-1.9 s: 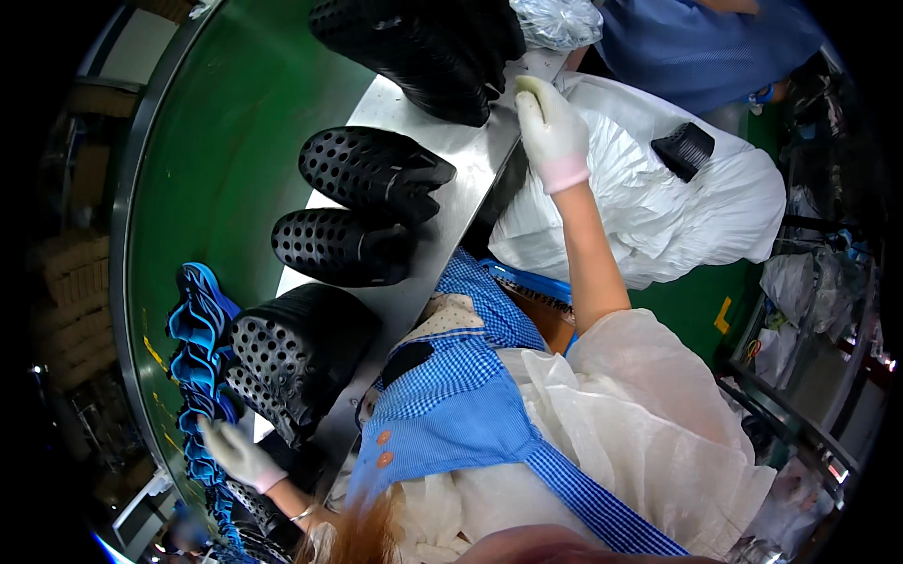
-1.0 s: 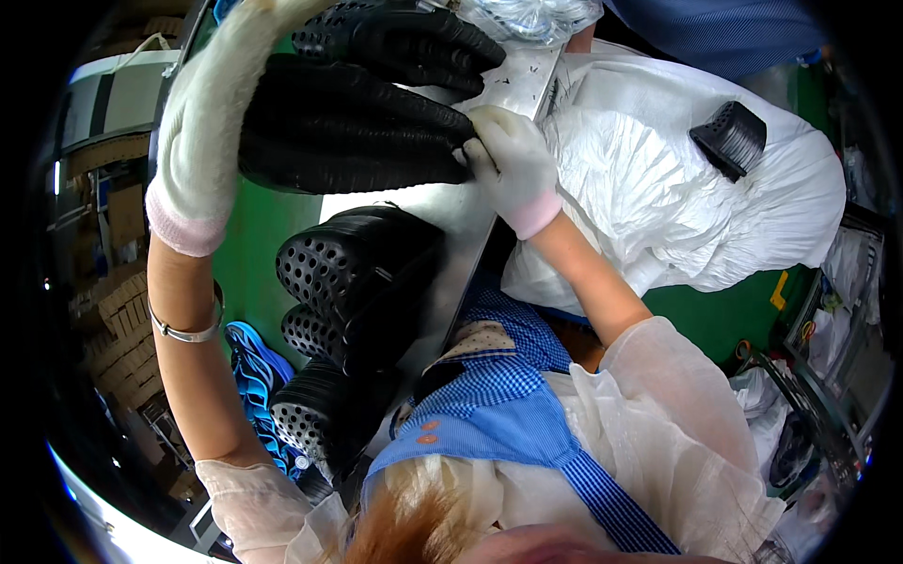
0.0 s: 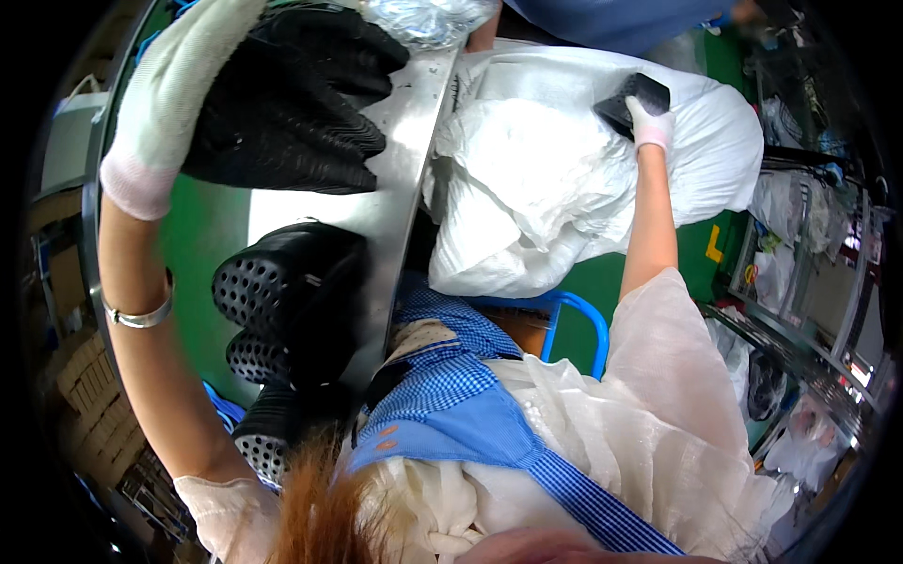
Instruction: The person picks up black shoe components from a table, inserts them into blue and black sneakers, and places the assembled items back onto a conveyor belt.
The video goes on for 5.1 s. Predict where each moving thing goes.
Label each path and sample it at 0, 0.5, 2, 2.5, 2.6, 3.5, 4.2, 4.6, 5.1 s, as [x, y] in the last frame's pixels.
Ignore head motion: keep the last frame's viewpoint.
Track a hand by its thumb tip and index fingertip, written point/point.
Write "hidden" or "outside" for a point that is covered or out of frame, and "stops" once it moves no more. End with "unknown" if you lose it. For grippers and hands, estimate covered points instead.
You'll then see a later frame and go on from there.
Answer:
small stack of black shoe inserts: [632, 104] [657, 83] hidden hidden hidden hidden hidden hidden hidden
tall stack of black shoe inserts: [275, 130] [262, 144] [270, 147] [279, 152] [297, 134] [293, 141] [299, 138] [280, 132] [252, 142]
tall stack of black shoe inserts: [341, 49] [341, 49] [341, 49] [350, 56] [367, 47] [334, 76] [325, 87] [275, 48] [206, 49]
left hand: outside [165, 48]/outside [203, 49]/[191, 5] [226, 1]/outside outside [175, 48]/[181, 8] [206, 11]/outside [173, 53]/[159, 14] [72, 327]/[58, 266]
right hand: [628, 99]/[647, 105] [681, 100]/[671, 89] outside outside outside [349, 36]/[333, 40] [370, 64]/[363, 43] [388, 74]/[387, 48] [393, 77]/[391, 51]

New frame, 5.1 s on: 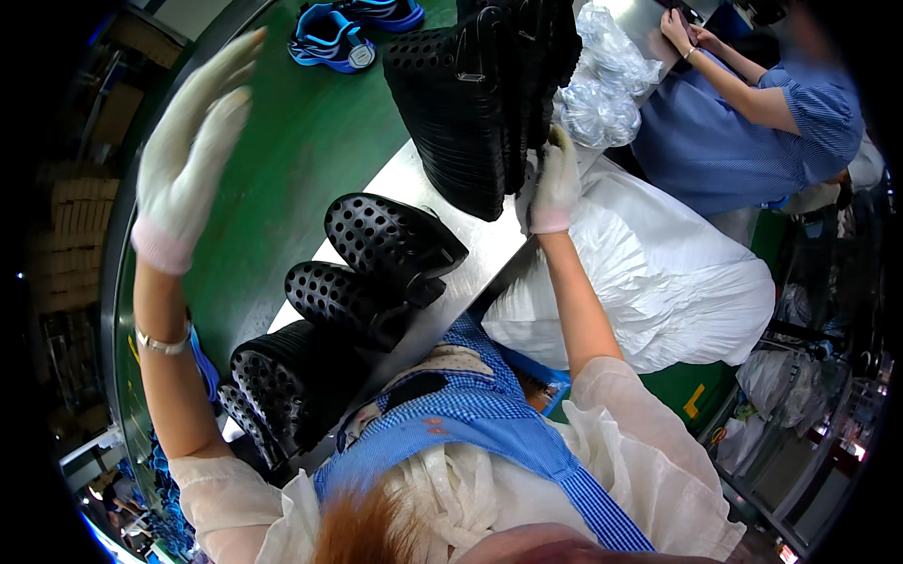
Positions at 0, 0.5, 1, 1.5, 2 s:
left hand: [230, 95]/[253, 40] [151, 365]/[138, 333] [259, 440]/[241, 432] [298, 425]/[279, 417] [299, 428]/[283, 417]
right hand: [553, 148]/[557, 127] [565, 147]/[567, 128] [432, 383]/[425, 361] [397, 388]/[394, 380] [434, 358]/[410, 345]

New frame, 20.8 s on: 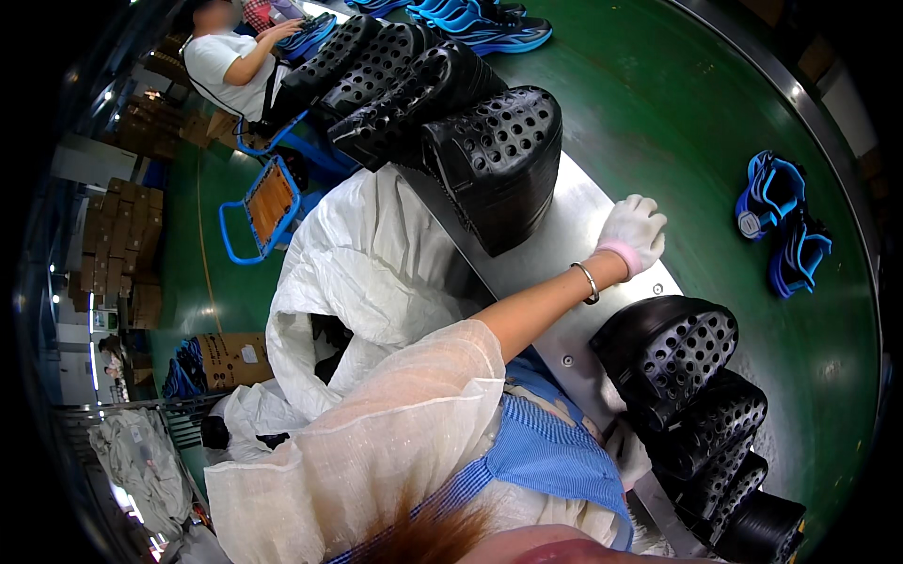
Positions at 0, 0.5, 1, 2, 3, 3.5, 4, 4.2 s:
blue and black sneaker with round tag: [769, 195] [769, 195] [769, 195] [754, 183] [720, 246] [708, 226] [699, 213] [699, 213]
blue and black sneaker: [800, 255] [800, 255] [800, 255] [785, 231] [763, 281] stops
left hand: [658, 236]/[658, 225] [658, 238]/[659, 227] [648, 226]/[649, 214] [754, 224]/[773, 221] [744, 189]/[737, 184] [720, 195]/[716, 161] [677, 178]/[675, 152] [675, 182]/[676, 161]
right hand: [618, 433]/[624, 425] [616, 433]/[623, 425] [609, 437]/[614, 426] [706, 533]/[715, 520] [702, 512]/[710, 500] [762, 560]/[774, 553] unknown

